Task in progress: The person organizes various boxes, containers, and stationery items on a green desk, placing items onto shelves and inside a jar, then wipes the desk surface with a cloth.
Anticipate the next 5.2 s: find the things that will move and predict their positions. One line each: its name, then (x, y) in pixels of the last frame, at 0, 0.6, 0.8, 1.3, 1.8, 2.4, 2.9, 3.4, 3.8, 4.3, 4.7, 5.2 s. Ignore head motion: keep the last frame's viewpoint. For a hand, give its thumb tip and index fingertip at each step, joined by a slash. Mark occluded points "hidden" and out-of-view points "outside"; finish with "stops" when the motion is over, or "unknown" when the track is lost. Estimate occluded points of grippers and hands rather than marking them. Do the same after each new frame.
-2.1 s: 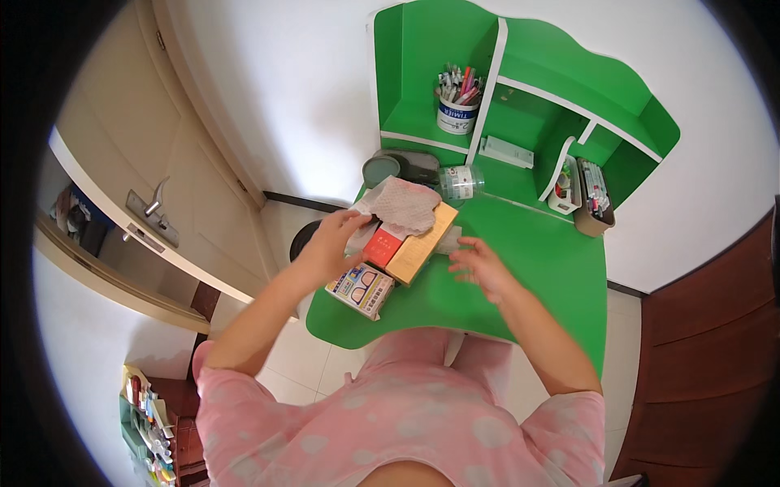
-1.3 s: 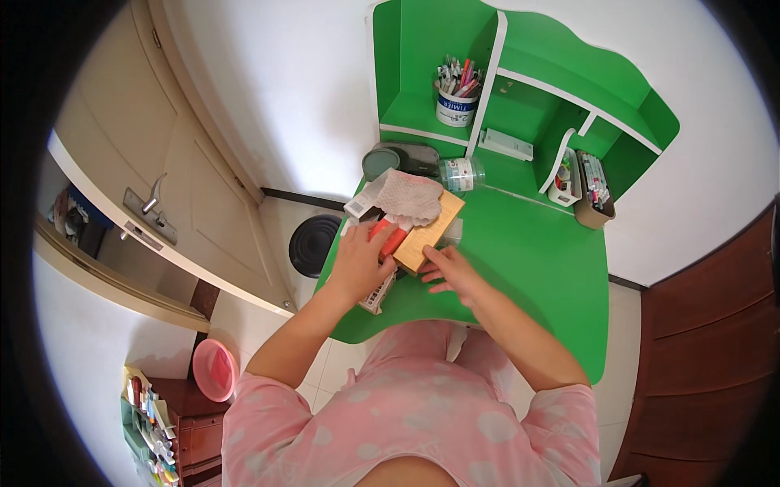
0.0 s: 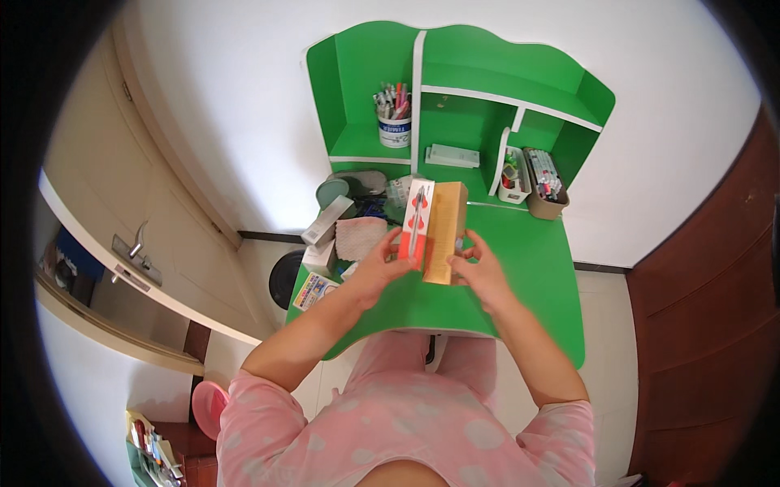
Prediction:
red and white carton: (417, 223) (451, 207) (453, 187) (455, 190) (451, 185) (440, 182) (439, 182) (440, 180) (458, 169) (464, 137) (464, 146) (473, 148)
long gold box: (445, 231) (476, 200) (475, 182) (466, 162) (436, 161) (431, 158) (428, 157) (431, 154) (448, 142) (451, 128) (450, 134) (458, 141)
pair of slim white boxes: (452, 156) (452, 156) (452, 156) (452, 156) (452, 156) (454, 160) (461, 158) (466, 152) (472, 140) (482, 133) (481, 135) (488, 143)
left hand: (413, 256)/(406, 230) (456, 230)/(447, 199) (468, 211)/(449, 183) (455, 196)/(434, 157) (446, 187)/(426, 151) (440, 189)/(423, 147) (438, 186)/(421, 145) (439, 183)/(423, 143) (458, 168)/(438, 132) (472, 145)/(442, 118) (466, 150)/(434, 123) (470, 156)/(444, 155)
right hand: (449, 260)/(463, 237) (460, 233)/(481, 211) (453, 217)/(479, 188) (459, 201)/(473, 175) (462, 189)/(449, 169) (447, 172)/(446, 156) (438, 169)/(429, 162) (447, 152)/(436, 141) (474, 148)/(469, 134) (477, 144)/(481, 126) (477, 151)/(477, 133) (464, 167)/(476, 161)

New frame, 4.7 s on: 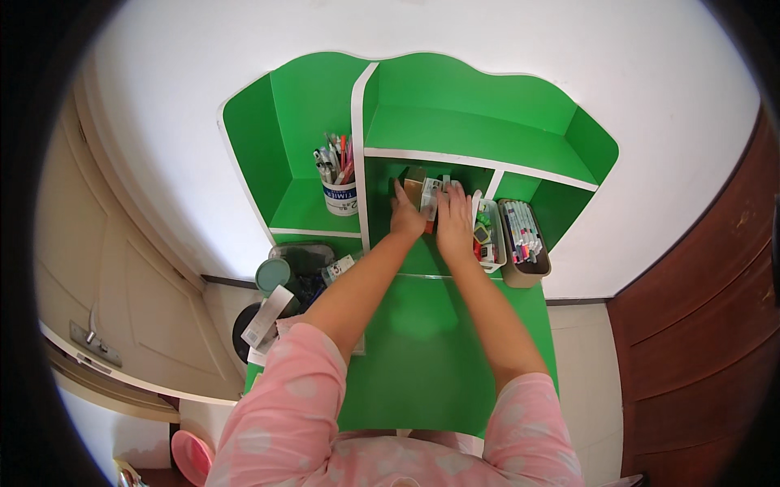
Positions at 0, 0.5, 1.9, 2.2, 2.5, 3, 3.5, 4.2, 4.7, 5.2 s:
slim silver box: (267, 315) (267, 315) (267, 315) (267, 315) (267, 315) (279, 312) (244, 312) (428, 290) (431, 304) (433, 301)
wide pearl-white box: (261, 353) (261, 353) (261, 353) (261, 353) (266, 348) (275, 339) (263, 332) (457, 315) (462, 316) (461, 310)
pale pink cloth: (290, 326) (290, 326) (290, 326) (290, 326) (290, 326) (314, 330) stops
left hand: (432, 207)/(394, 175) (438, 210)/(409, 208) (251, 336)/(246, 297) (272, 393)/(253, 360) (291, 344)/(271, 300) (280, 351)/(268, 304) (260, 353)/(223, 303) (423, 320)/(414, 285) (429, 323)/(426, 305) (436, 327)/(414, 292)
right hand: (443, 212)/(444, 191) (431, 224)/(445, 215) (315, 351)/(294, 321) (328, 383)/(315, 365) (315, 347)/(304, 333) (323, 352)/(313, 333) (307, 341)/(307, 312) (446, 332)/(477, 291) (458, 329)/(481, 297) (453, 338)/(472, 315)

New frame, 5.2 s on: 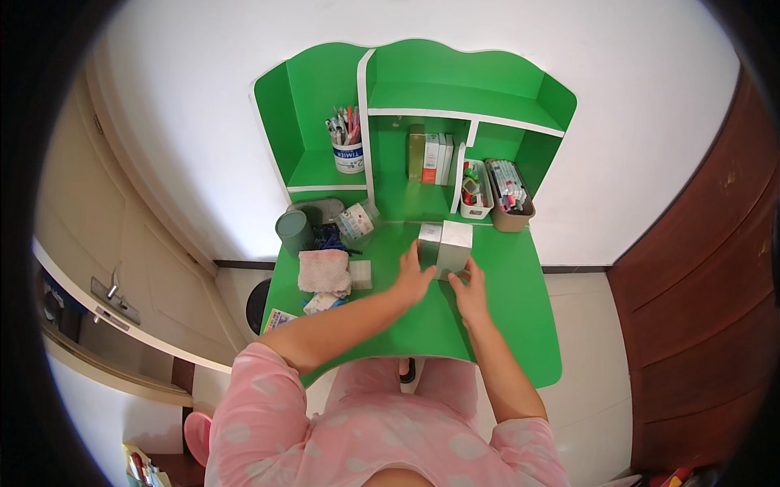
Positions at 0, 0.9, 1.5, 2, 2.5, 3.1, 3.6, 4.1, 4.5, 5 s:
slim silver box: (429, 243) (397, 195) (392, 188) (391, 175) (387, 167) stops
wide pearl-white box: (455, 250) (420, 191) (400, 170) (394, 157) (392, 149) stops
lens wipes box with glasses picture: (280, 323) (280, 323) (280, 323) (280, 323) (280, 323) (280, 323) (280, 323) (290, 339) stops
tall white box: (360, 274) (360, 274) (360, 274) (360, 274) (360, 274) (360, 274) (360, 274) (360, 275) (363, 273) (347, 259)
left hand: (433, 268)/(412, 238) (408, 215)/(386, 203) (416, 208)/(389, 196) (402, 188)/(383, 191) (393, 176)/(392, 179) (384, 194)/(379, 178) (302, 363)/(298, 315) (309, 363)/(308, 316) (310, 365)/(306, 315) (310, 366)/(298, 309)
right hand: (449, 278)/(465, 257) (414, 201)/(426, 186) (404, 172)/(415, 172) (398, 173)/(404, 173) (394, 178)/(389, 174) (365, 210)/(373, 179) (381, 298)/(372, 273) (367, 291)/(357, 253) (373, 289)/(367, 251) (355, 270)/(359, 235)

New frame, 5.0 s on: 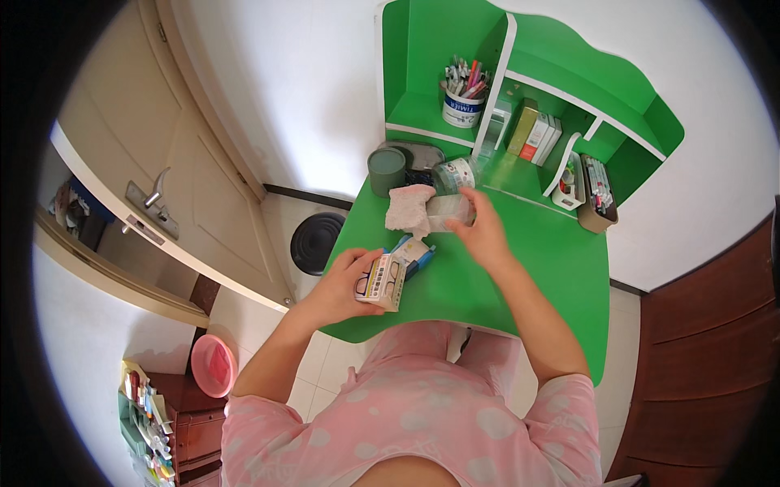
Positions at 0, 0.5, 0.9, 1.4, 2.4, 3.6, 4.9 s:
lens wipes box with glasses picture: (383, 281) (405, 278) (470, 273) (498, 258) (497, 253) (521, 170) (524, 155)
tall white box: (448, 213) (485, 222) (525, 259) (531, 263) (528, 255) (543, 174) (545, 156)
left hand: (379, 317)/(382, 253) (407, 319)/(399, 250) (475, 292)/(457, 240) (501, 280)/(483, 231) (490, 292)/(476, 252) (516, 200)/(501, 171) (522, 183)/(504, 158)
right hand: (449, 227)/(463, 192) (490, 220)/(512, 187) (526, 247)/(541, 225) (532, 271)/(553, 240) (504, 298)/(526, 275) (521, 200)/(542, 188) (525, 174)/(535, 170)

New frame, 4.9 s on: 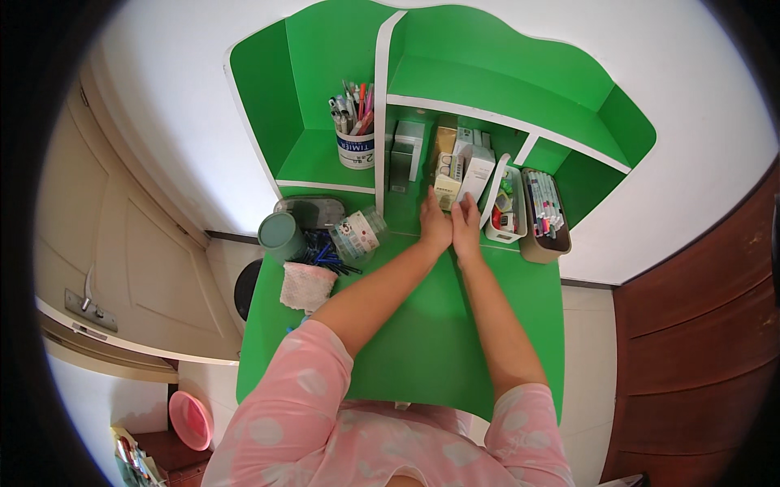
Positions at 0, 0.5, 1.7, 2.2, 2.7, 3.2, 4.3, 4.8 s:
small blue and white pack: (313, 340) (313, 340) (325, 326) (333, 343) (369, 335) (405, 264) (421, 191) (418, 193)
left hand: (450, 214)/(427, 186) (444, 209)/(442, 182) (335, 345)/(330, 290) (344, 346)/(327, 299) (378, 338)/(378, 298) (413, 268)/(401, 246) (416, 252)/(406, 236) (384, 275)/(376, 245)
right hand: (452, 204)/(465, 194) (448, 200)/(457, 191) (326, 313)/(337, 284) (334, 333)/(344, 308) (385, 323)/(393, 289) (408, 288)/(426, 255) (412, 201)/(434, 194) (424, 213)/(444, 202)

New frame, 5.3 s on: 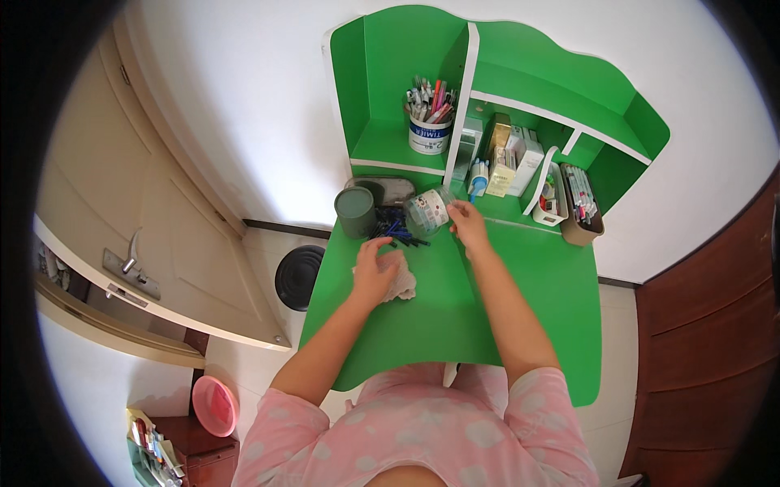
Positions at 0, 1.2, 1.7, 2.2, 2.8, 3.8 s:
pale pink cloth: (390, 276) (471, 267) (476, 263) stops
clear plastic jar with label: (429, 209) (371, 261) (375, 262) (375, 261) (378, 263) (383, 266)
black ink cartridges: (417, 242) (417, 242) (417, 242) (419, 250) (421, 253) (387, 269)
left hand: (398, 264)/(389, 239) (391, 279)/(349, 238) (393, 284)/(354, 244) (394, 287)/(356, 247) (396, 287)/(357, 246) (396, 290)/(363, 245)
right hand: (449, 207)/(452, 205) (439, 267)/(443, 257) (408, 249)/(421, 238) (421, 258)/(428, 252) (421, 261)/(429, 254) (400, 258)/(399, 250)

